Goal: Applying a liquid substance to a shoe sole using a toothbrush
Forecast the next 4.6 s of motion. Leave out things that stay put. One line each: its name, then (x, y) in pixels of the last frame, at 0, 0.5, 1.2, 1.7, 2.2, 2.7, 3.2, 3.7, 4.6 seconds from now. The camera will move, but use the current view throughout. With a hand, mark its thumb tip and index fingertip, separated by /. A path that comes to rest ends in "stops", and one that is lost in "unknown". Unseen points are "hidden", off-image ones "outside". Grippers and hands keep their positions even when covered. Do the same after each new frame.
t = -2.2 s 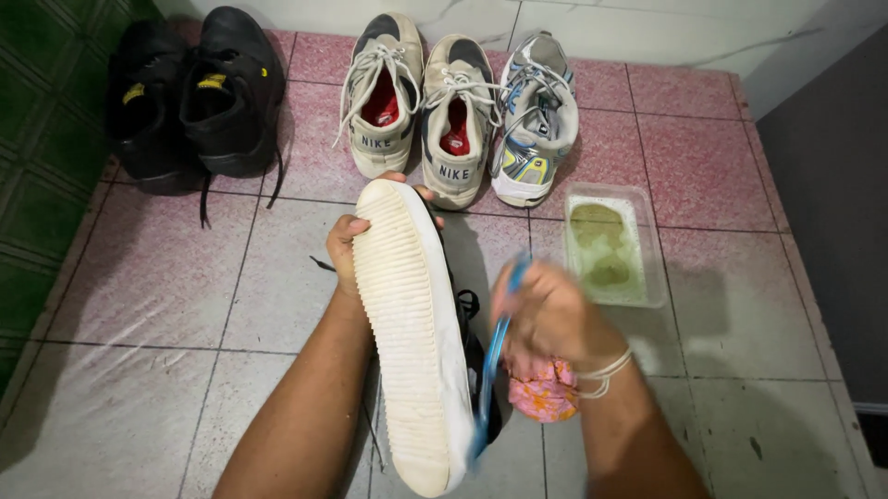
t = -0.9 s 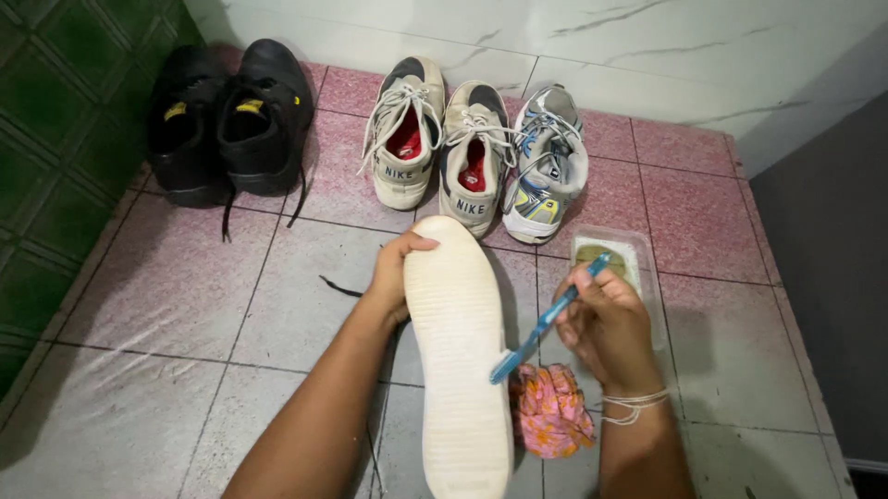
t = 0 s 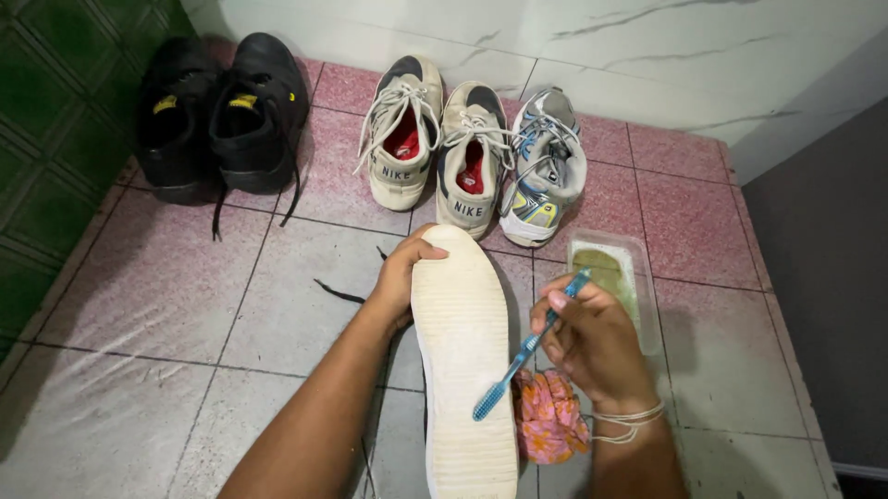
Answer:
blue toothbrush: (531, 344) (563, 336) (541, 343) (549, 343) (531, 351) (510, 350) (566, 316) (523, 320) (539, 319)
right hand: (554, 294)/(544, 292) (583, 284)/(575, 281) (559, 286)/(557, 294) (569, 292)/(567, 294) (552, 291)/(549, 300) (529, 297)/(525, 301) (599, 274)/(592, 274) (550, 277)/(547, 281) (559, 278)/(560, 283)

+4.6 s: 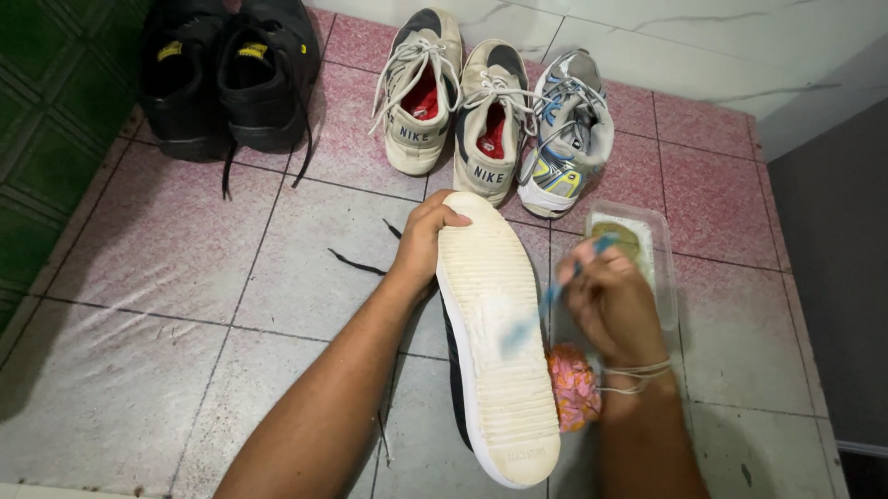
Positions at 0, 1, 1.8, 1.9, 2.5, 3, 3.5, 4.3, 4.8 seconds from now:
black sneaker with white sole: (497, 338) (498, 339) (493, 338) (494, 338) (495, 339) (490, 341) (486, 342) stops
blue toothbrush: (556, 291) (561, 279) (546, 285) (570, 281) (553, 290) (544, 295) (558, 299) (558, 306) (559, 325)
right hand: (579, 249)/(580, 255) (594, 243)/(592, 252) (576, 250)/(579, 256) (601, 249)/(600, 253) (585, 256)/(588, 263) (566, 257)/(571, 274) (582, 256)/(584, 260) (578, 258)/(576, 265) (575, 270)/(575, 276)

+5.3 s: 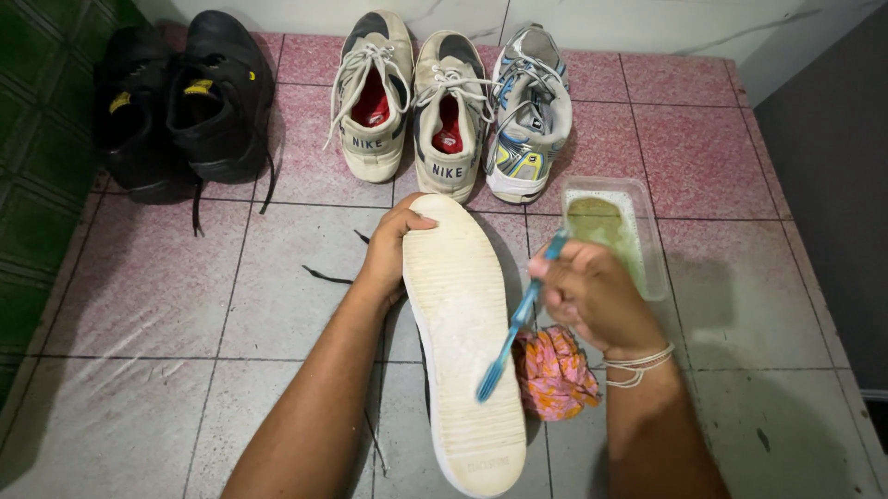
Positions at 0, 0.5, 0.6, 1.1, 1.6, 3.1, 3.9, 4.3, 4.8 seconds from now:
blue toothbrush: (522, 315) (533, 301) (530, 302) (531, 302) (531, 302) (504, 307) (508, 307) (492, 324) (528, 307)
right hand: (533, 260)/(534, 269) (546, 252)/(543, 257) (541, 252)/(542, 260) (544, 249)/(545, 260) (543, 248)/(544, 259) (519, 259)/(522, 262) (525, 257)/(524, 267) (506, 274)/(506, 281) (543, 259)/(551, 268)

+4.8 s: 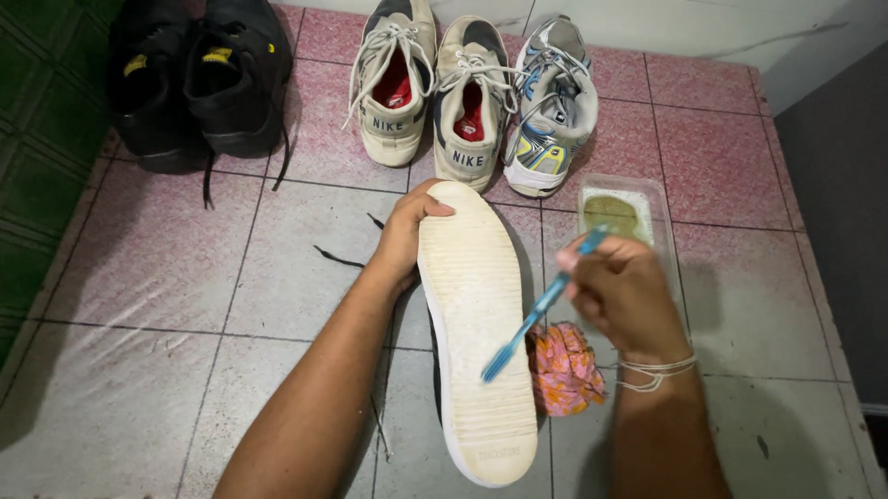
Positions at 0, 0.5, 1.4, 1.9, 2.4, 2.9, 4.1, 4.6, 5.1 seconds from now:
blue toothbrush: (544, 304) (550, 308) (564, 297) (539, 328) (561, 321) (556, 320) (554, 319) (554, 298) (545, 291)
right hand: (563, 256)/(570, 266) (569, 258)/(566, 264) (582, 250)/(582, 252) (554, 282)/(558, 285) (577, 274)/(585, 279) (572, 271)/(576, 277) (564, 264)/(566, 274) (568, 247)/(566, 251) (565, 245)/(570, 254)

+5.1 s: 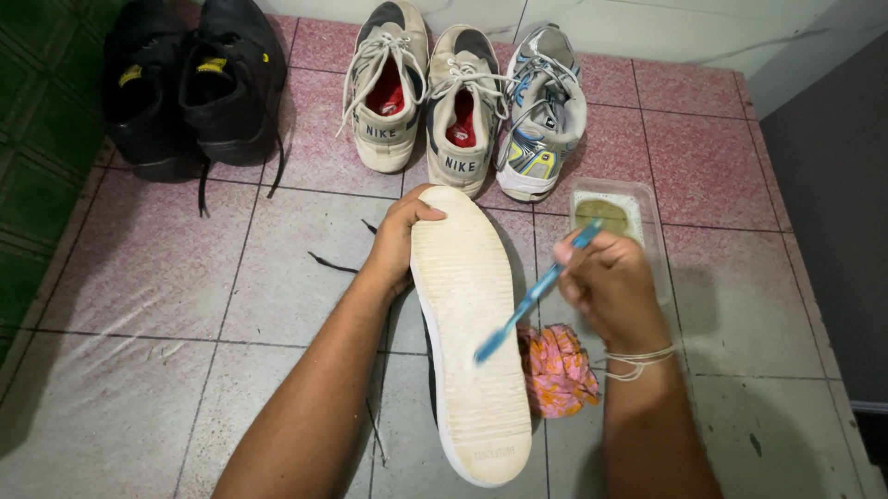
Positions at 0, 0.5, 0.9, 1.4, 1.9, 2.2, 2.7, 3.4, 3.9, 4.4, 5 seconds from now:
blue toothbrush: (537, 292) (529, 284) (533, 283) (520, 294) (496, 315) (502, 312) (533, 311) (548, 273) (560, 254) (571, 259) (560, 279)
right hand: (557, 247)/(561, 255) (551, 244)/(539, 236) (562, 236)/(559, 229) (544, 264)/(539, 241) (513, 286)/(515, 270) (521, 281)/(523, 269) (553, 276)/(558, 262) (570, 240)/(578, 230) (585, 228)/(594, 220) (596, 229)/(606, 221) (576, 240)/(585, 231)

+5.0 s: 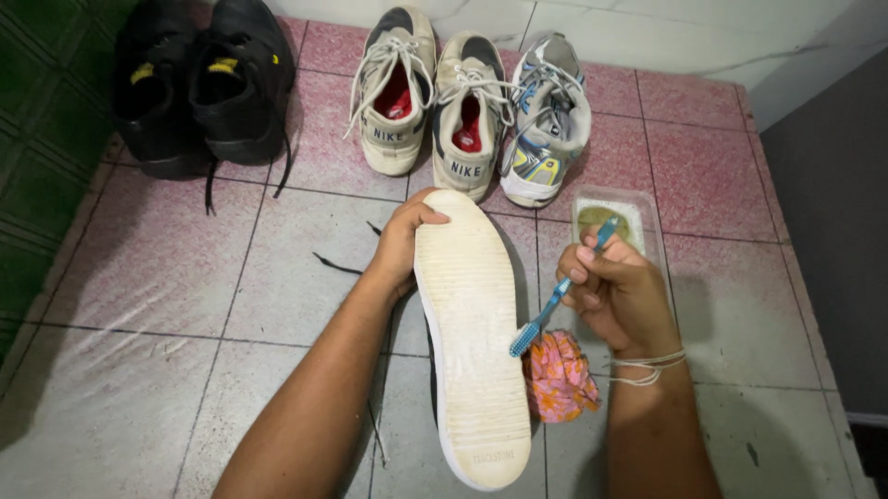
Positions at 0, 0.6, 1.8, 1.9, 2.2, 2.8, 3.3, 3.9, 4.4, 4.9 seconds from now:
blue toothbrush: (563, 286) (556, 273) (545, 293) (546, 294) (543, 306) (533, 314) (531, 280) (529, 286) (526, 292) (513, 345)
right hand: (580, 247)/(589, 238) (576, 239)/(588, 231) (559, 250)/(569, 245) (564, 255)/(568, 249) (553, 258)/(564, 249) (544, 271)/(550, 261) (552, 247)/(562, 244) (549, 252)/(556, 251) (547, 258)/(555, 254) (515, 302)/(527, 290)

